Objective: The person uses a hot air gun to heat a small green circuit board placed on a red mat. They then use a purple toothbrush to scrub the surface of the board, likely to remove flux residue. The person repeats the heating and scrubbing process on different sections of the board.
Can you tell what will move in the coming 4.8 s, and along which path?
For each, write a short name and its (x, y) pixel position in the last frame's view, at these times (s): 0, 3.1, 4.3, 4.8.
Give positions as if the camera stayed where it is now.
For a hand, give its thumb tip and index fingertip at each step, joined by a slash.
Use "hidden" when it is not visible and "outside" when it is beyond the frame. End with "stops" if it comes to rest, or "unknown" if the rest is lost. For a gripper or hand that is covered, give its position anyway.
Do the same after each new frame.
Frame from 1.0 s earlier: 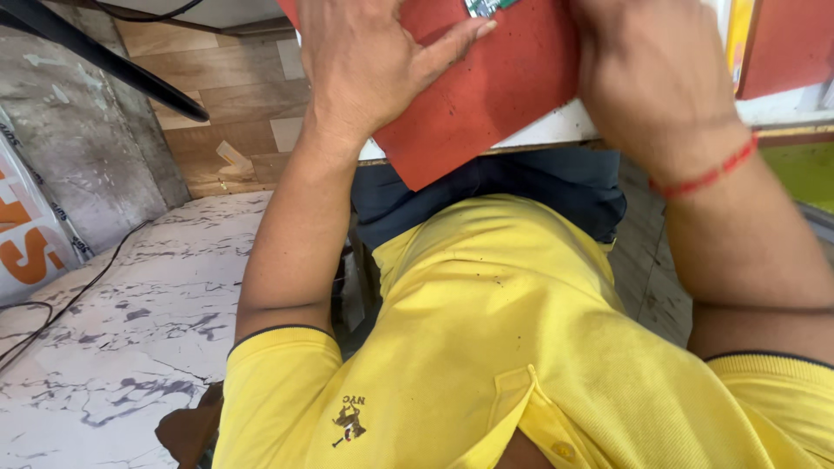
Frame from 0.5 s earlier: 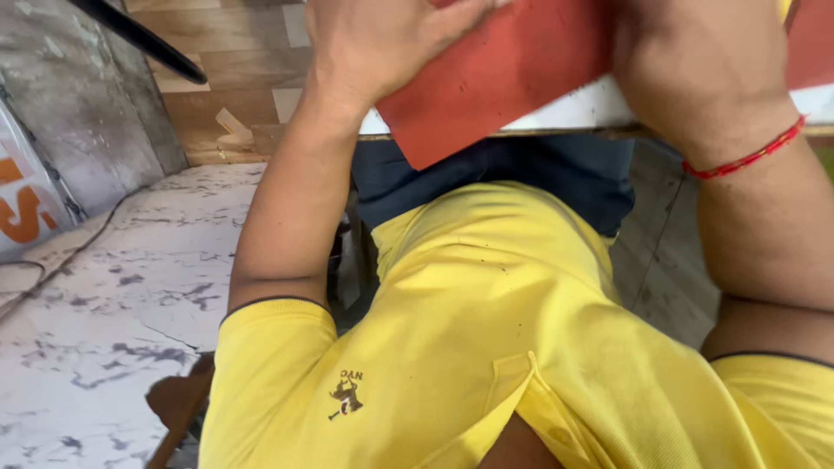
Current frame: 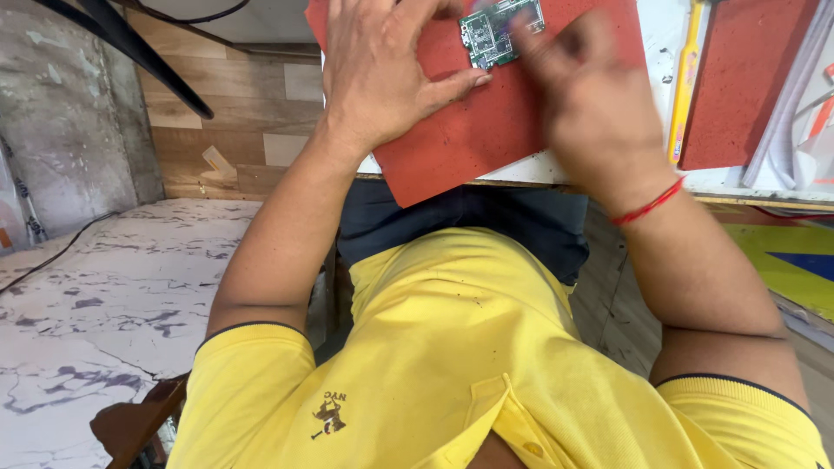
purple toothbrush: (519, 23) (567, 139) stops
small green circuit board: (502, 33) hidden (405, 52) (405, 45)
left hand: (473, 76)/(450, 19) (426, 73)/(396, 15) unknown
right hand: (562, 73)/(524, 24) (423, 90)/(405, 36) (452, 59)/(468, 36) (442, 52)/(446, 30)

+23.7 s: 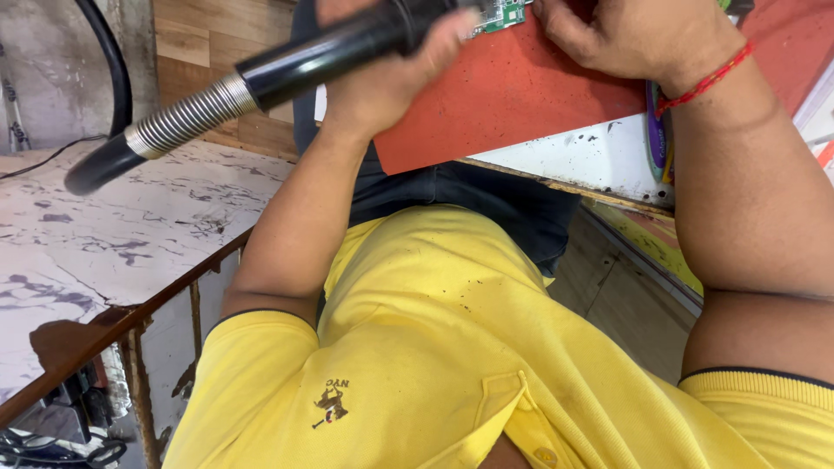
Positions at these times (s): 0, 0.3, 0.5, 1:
black hot air gun with hose: (345, 47) (323, 37) (330, 29) (342, 34)
left hand: (478, 36)/(443, 26) (457, 17)/outside (456, 15)/outside (471, 26)/outside

